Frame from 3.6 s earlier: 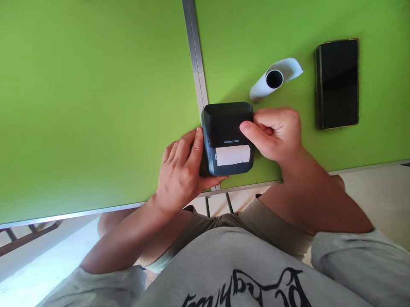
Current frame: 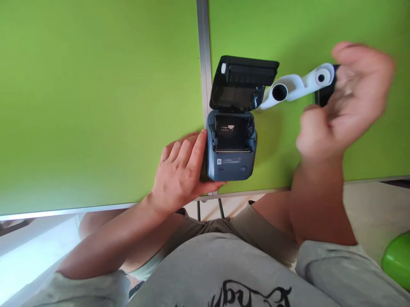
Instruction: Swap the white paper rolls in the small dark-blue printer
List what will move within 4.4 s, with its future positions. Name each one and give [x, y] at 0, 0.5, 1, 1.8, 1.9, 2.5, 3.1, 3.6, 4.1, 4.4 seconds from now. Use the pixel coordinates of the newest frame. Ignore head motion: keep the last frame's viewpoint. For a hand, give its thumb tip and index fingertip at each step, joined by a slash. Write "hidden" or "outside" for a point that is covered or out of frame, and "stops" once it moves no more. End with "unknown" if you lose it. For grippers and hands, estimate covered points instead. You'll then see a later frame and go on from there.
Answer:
small dark-blue printer with hinged lid: [233, 135] [232, 134] [231, 135] [232, 139] [231, 145] [230, 146] [231, 134] [232, 138] [230, 143] [231, 143]
thin white paper roll with wide black core: [277, 93] [278, 94] [276, 101] [264, 125] [249, 130] [232, 129] [234, 144] [234, 146] [238, 159] [238, 159]
left hand: [227, 181]/[205, 132] [227, 180]/[206, 130] [226, 181]/[207, 130] [226, 180]/[207, 129] [226, 181]/[206, 129] [227, 182]/[205, 132] [221, 180]/[228, 154] [221, 179]/[227, 155] [221, 178]/[224, 145] [222, 179]/[222, 143]
right hand: [308, 112]/[337, 53] [260, 109]/[279, 77] [266, 112]/[263, 94] [246, 141]/[254, 119] [240, 139]/[243, 131] [236, 136]/[242, 143] [267, 125]/[263, 130] [326, 91]/[292, 79] [234, 136]/[235, 108] [230, 142]/[226, 108]

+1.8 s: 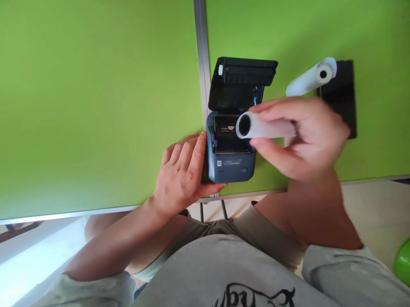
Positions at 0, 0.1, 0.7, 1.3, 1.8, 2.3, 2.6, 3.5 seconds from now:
thin white paper roll with wide black core: [264, 126] [250, 132] [232, 131] [235, 146] [235, 148] [238, 161] stops
left hand: [227, 182]/[207, 131] [228, 183]/[207, 131] [228, 183]/[205, 134] [223, 181]/[229, 155] [223, 181]/[228, 156] [222, 179]/[224, 146] [223, 181]/[223, 145] [230, 188]/[212, 133]
right hand: [246, 143]/[254, 121] [240, 141]/[243, 133] [236, 137]/[243, 145] [268, 126]/[264, 131] [328, 89]/[292, 78] [234, 138]/[235, 109] [231, 143]/[225, 110] [233, 148]/[224, 118]

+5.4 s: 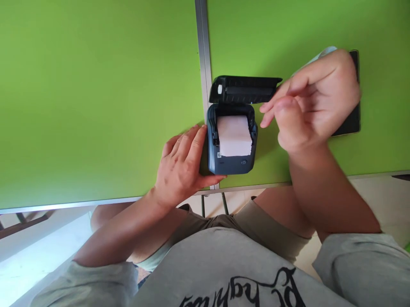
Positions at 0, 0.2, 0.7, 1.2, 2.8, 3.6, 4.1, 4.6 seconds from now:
thick white paper roll with narrow core: [324, 54] [324, 54] [324, 54] [324, 54] [324, 54] [307, 74] [308, 77] [268, 122]
thin white paper roll with wide black core: [234, 134] [234, 134] [233, 135] [287, 99] [277, 84] stops
right hand: [270, 102]/[268, 106] [268, 102]/[259, 108] [233, 128]/[227, 125] [284, 118]/[263, 94] [294, 83]/[325, 56] [286, 93]/[304, 56] [284, 90]/[299, 66] [243, 132]/[263, 125]

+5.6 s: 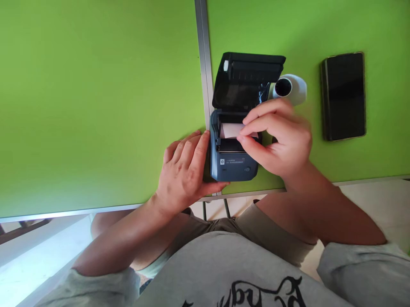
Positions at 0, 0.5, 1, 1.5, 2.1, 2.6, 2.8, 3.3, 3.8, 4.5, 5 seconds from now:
small dark-blue printer with hinged lid: [235, 142] [234, 133] [235, 133] [236, 142] stops
thick white paper roll with narrow core: [234, 130] [236, 139] [238, 145] [241, 161] stops
left hand: [230, 182]/[209, 132] [225, 180]/[233, 154] [223, 179]/[233, 165] [222, 179]/[232, 164] [226, 180]/[229, 145] [226, 177]/[227, 147] [226, 177]/[226, 145] [229, 179]/[211, 130] [230, 182]/[212, 127] [227, 177]/[213, 127] [227, 178]/[214, 128]
right hand: [241, 133]/[241, 142] [247, 157]/[244, 154] unknown

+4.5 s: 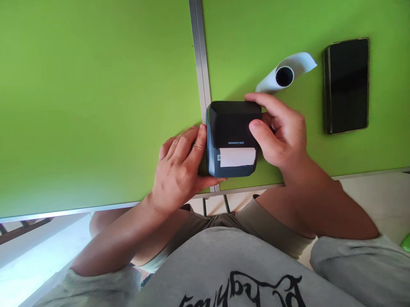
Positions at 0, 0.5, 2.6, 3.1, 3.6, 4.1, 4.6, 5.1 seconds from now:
small dark-blue printer with hinged lid: [234, 138] [233, 138] [234, 130] stops
thick white paper roll with narrow core: [238, 157] [238, 157] hidden [357, 43] [324, 53] [303, 64] stops
thin white paper roll with wide black core: [281, 78] [281, 78] [281, 78] [281, 78] [281, 78] [281, 78] [285, 85] [284, 93]
right hand: [248, 124]/[239, 103] [244, 133]/[246, 94] unknown

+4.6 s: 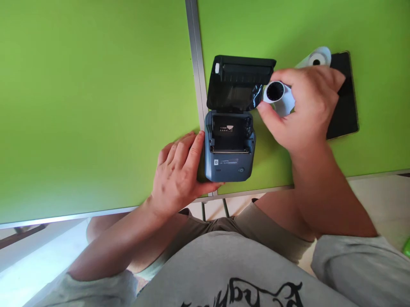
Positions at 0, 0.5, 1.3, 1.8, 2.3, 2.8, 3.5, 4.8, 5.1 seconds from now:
small dark-blue printer with hinged lid: [231, 135] [231, 136] [230, 135] [230, 135] [229, 143] [230, 146] [229, 137] [231, 143] [231, 143]
thin white paper roll with wide black core: [276, 96] [276, 102] [275, 120] [273, 117] [246, 131] [235, 130] [230, 142] [235, 164] [235, 164]
left hand: [223, 179]/[205, 131] [224, 180]/[204, 132] [225, 181]/[203, 134] [226, 182]/[203, 133] [225, 181]/[204, 133] [225, 181]/[205, 132] [222, 181]/[217, 141] [218, 179]/[227, 160] [220, 179]/[222, 146]
right hand: [262, 100]/[267, 84] [264, 107]/[269, 91] [264, 126]/[261, 113] [267, 127]/[263, 104] [244, 136]/[250, 132] [233, 134]/[242, 142] [230, 153]/[239, 158] [270, 112]/[274, 129] [237, 133]/[275, 145]

